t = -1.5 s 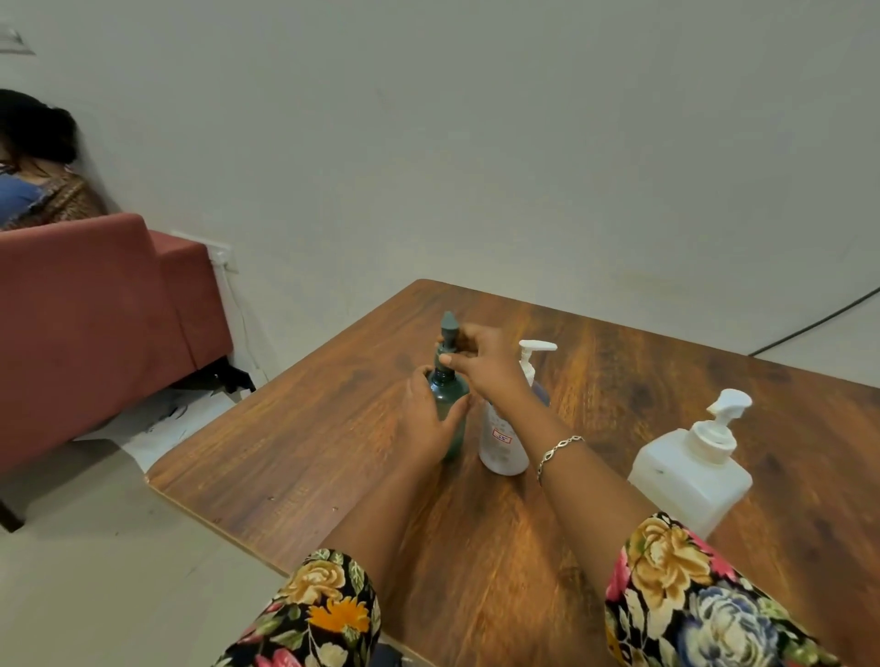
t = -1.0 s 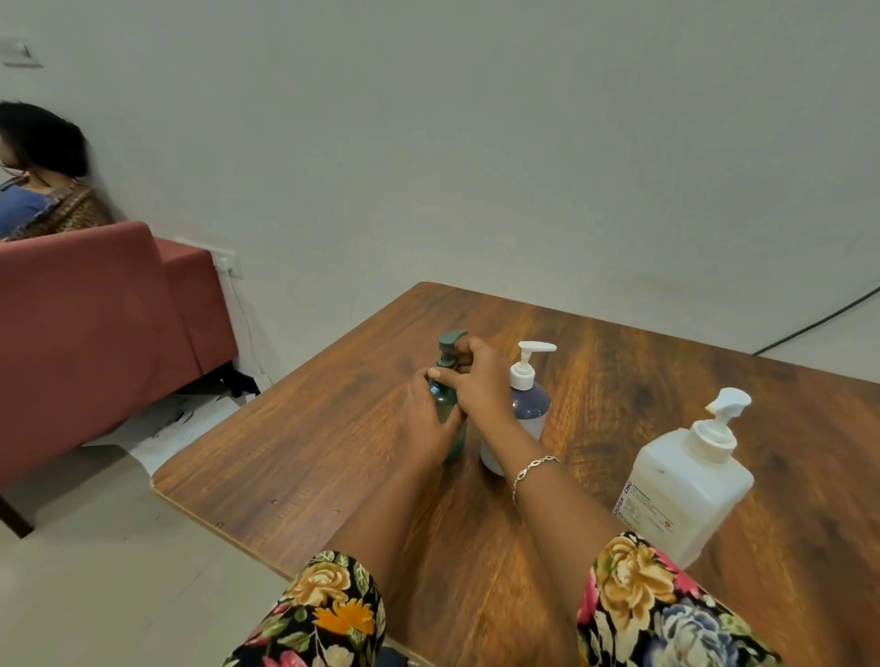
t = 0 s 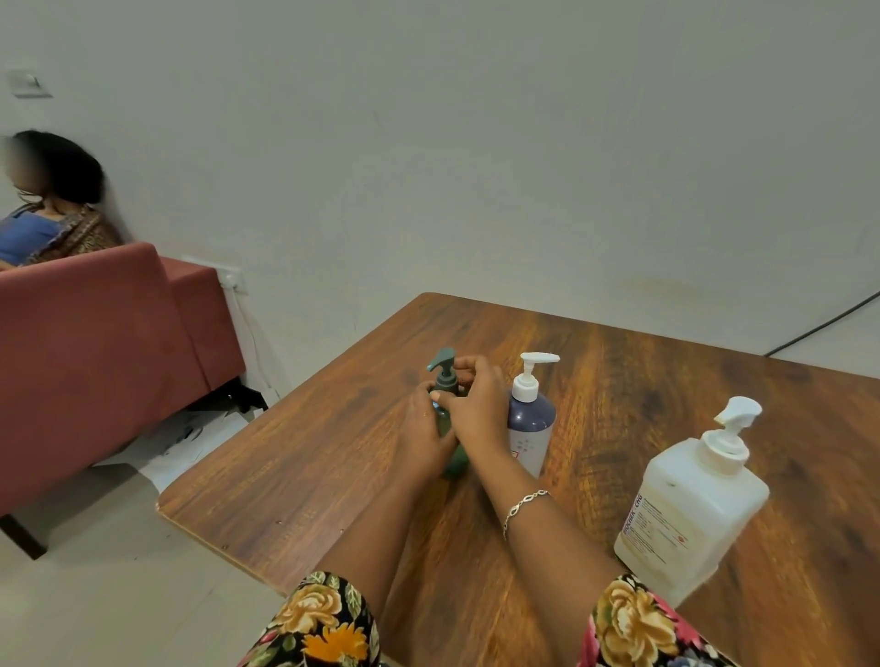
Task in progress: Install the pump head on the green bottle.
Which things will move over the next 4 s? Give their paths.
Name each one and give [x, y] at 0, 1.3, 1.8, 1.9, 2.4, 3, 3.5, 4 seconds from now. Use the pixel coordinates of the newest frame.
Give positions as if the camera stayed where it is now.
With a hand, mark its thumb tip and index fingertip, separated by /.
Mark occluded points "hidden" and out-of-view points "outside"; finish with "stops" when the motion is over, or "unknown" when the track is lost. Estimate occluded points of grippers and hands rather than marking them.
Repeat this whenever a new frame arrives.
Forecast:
green bottle: [450, 435] [443, 436] [443, 436] [444, 438] [444, 437] [444, 439] [440, 434] [437, 420]
right hand: [439, 386]/[454, 359] [428, 383]/[437, 358] [441, 383]/[440, 363] [436, 383]/[442, 359] [435, 386]/[437, 360] [430, 391]/[432, 363] [434, 383]/[432, 365] [432, 393]/[443, 364]

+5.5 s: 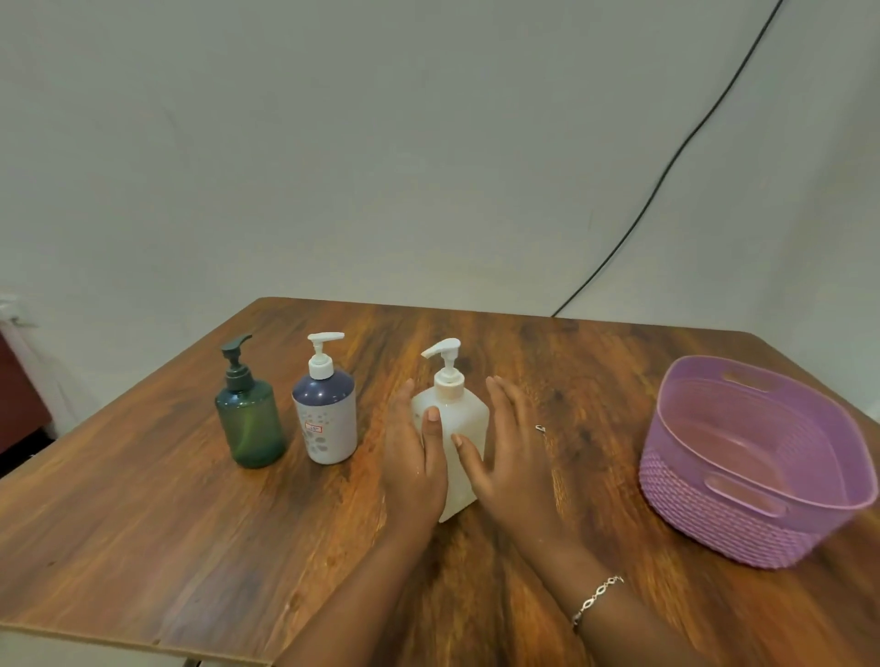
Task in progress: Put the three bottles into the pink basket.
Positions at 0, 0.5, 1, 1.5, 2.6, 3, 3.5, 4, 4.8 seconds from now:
large white pump bottle: [454, 443] [445, 441] [508, 379] [694, 324] [734, 407] [732, 407] [731, 404] [733, 401] [728, 413]
left hand: [432, 406]/[413, 378] [402, 396]/[413, 381] [462, 330]/[486, 311] [681, 286]/[654, 260] [665, 391]/[672, 377] [665, 390]/[673, 376] [672, 389]/[676, 373] [666, 382]/[647, 354] [430, 384]/[413, 354]
right hand: [457, 426]/[486, 376] [420, 441]/[457, 377] [478, 373]/[514, 336] [680, 286]/[721, 276] [723, 375]/[789, 368] [722, 378]/[798, 370] [721, 381]/[804, 369] [716, 381]/[810, 348] [474, 373]/[492, 330]

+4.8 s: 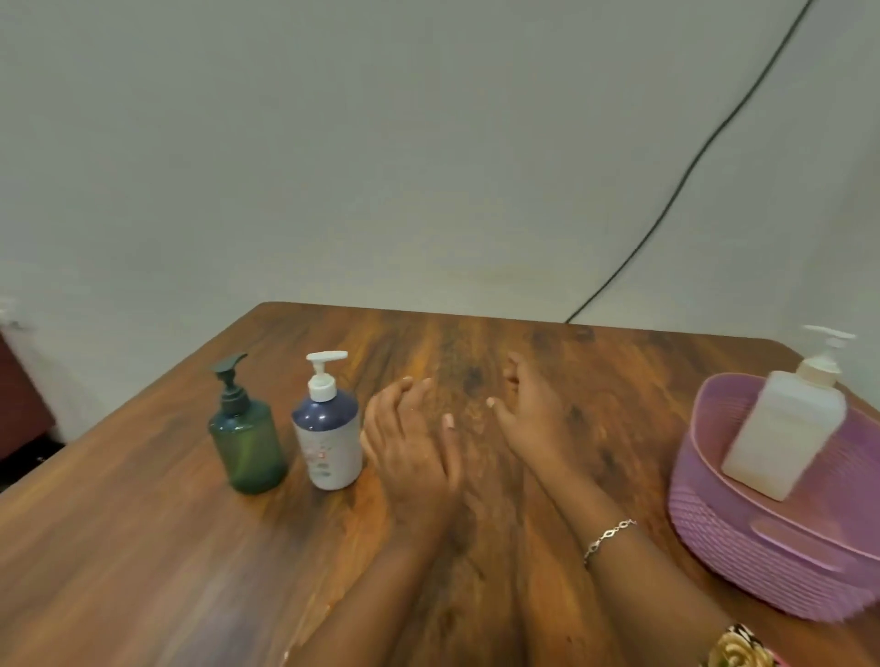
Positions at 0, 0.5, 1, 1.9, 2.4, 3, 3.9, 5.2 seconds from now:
blue and white pump bottle: [329, 440] [331, 427] [339, 422] [616, 340] [818, 386] [815, 445] [759, 468] [774, 478]
left hand: [441, 413]/[423, 378] [320, 419]/[288, 408] [319, 413]/[304, 394] [643, 351]/[612, 291] [860, 422]/[840, 336] outside/[863, 398] [763, 474]/[751, 413] [760, 464]/[749, 410]
right hand: [488, 395]/[508, 347] [337, 441]/[354, 377] [325, 432]/[341, 377] [610, 337]/[640, 284] outside [825, 436]/[838, 370] [750, 443]/[814, 416] [760, 444]/[831, 415]

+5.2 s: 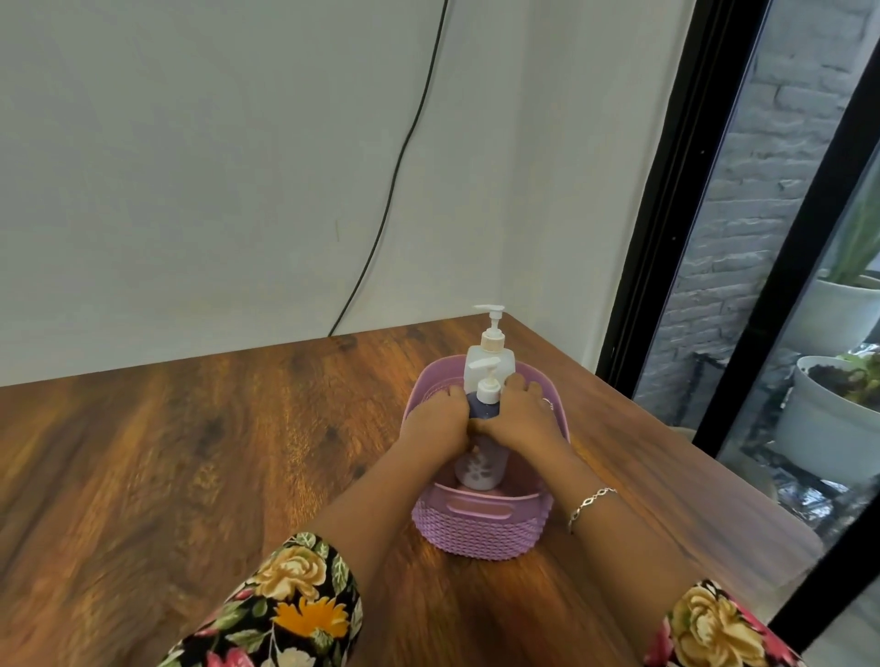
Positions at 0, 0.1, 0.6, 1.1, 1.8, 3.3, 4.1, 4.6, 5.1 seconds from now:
green pump head: outside outside outside outside outside [59, 373] [475, 317] [497, 371] [484, 394]
green bottle: outside outside outside outside outside [70, 482] [463, 409] [480, 446] [468, 456]
left hand: [470, 436]/[458, 389] [463, 416]/[453, 388] [417, 416]/[384, 364] [221, 462]/[187, 447] outside outside/[36, 470] [407, 359]/[470, 388] [448, 367]/[478, 423] [437, 367]/[459, 448]
right hand: [462, 421]/[507, 377] [464, 415]/[509, 368] [412, 419]/[459, 345] [242, 466]/[266, 414] outside [35, 472]/[91, 412] [436, 408]/[452, 364] [472, 449]/[477, 400] [463, 468]/[471, 410]

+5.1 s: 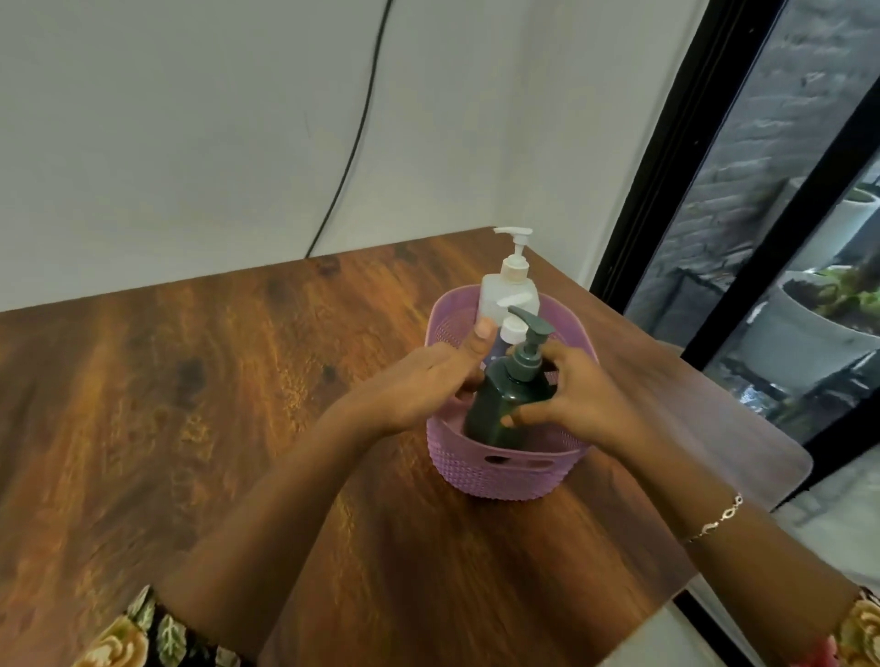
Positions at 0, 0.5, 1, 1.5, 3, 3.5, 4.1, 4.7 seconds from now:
green pump head: [531, 342] [534, 359] [523, 379] [528, 382] [536, 407] [530, 388] [412, 272] [257, 211]
green bottle: [505, 406] [501, 407] [497, 426] [504, 424] [512, 438] [505, 417] [393, 314] [257, 256]
large white pump bottle: [503, 303] [503, 303] [503, 303] [503, 303] [504, 316] [474, 296] [289, 243] [114, 241]
blue and white pump bottle: [498, 351] [498, 351] [498, 351] [498, 351] [507, 370] [490, 349] [342, 276] [191, 250]
pink basket: [507, 406] [507, 406] [507, 406] [507, 406] [520, 392] [504, 374] [364, 293] [205, 261]
left hand: [498, 321]/[496, 399] [480, 290]/[490, 396] [505, 341]/[503, 397] [495, 415]/[496, 413] [452, 311]/[472, 301] [423, 295]/[447, 283] [240, 261]/[261, 250] [84, 269]/[85, 252]
right hand: [498, 418]/[501, 353] [497, 433]/[497, 361] [487, 441]/[502, 359] [504, 434]/[507, 370] [532, 455]/[525, 467] [541, 440]/[546, 432] [407, 324]/[426, 294] [292, 250]/[292, 209]

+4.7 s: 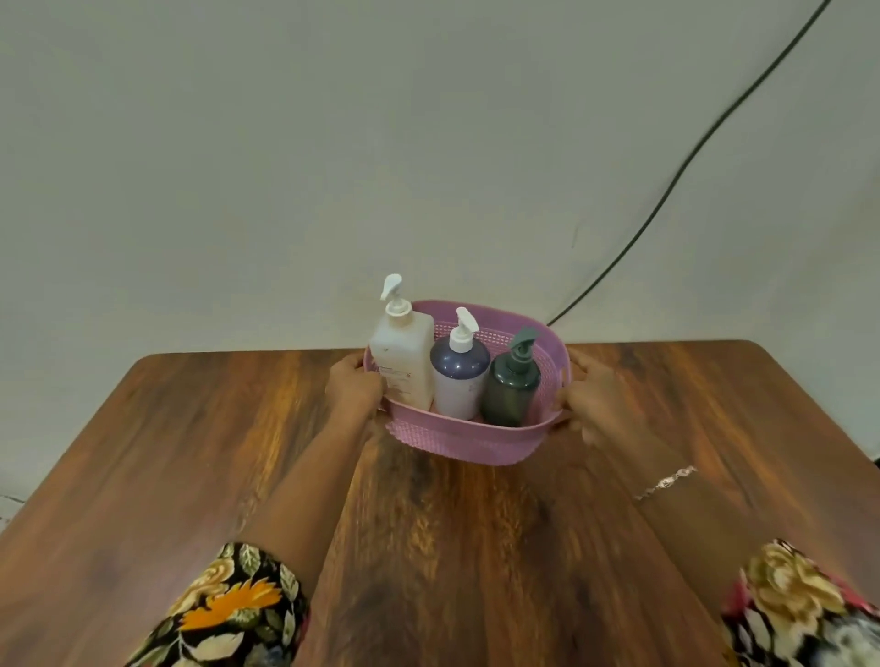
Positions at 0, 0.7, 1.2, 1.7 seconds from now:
green pump head: [521, 348] [483, 351] stops
green bottle: [510, 392] [476, 392] stops
large white pump bottle: [403, 359] [379, 377] stops
blue and white pump bottle: [458, 378] [431, 387] stops
pink basket: [466, 389] [437, 393] stops
left hand: [379, 382]/[379, 361] [366, 405]/[351, 380] [369, 407]/[352, 384] [373, 398]/[350, 385]
right hand: [553, 411]/[555, 352] [524, 384]/[508, 375] [520, 386]/[506, 372] [513, 390]/[509, 376]

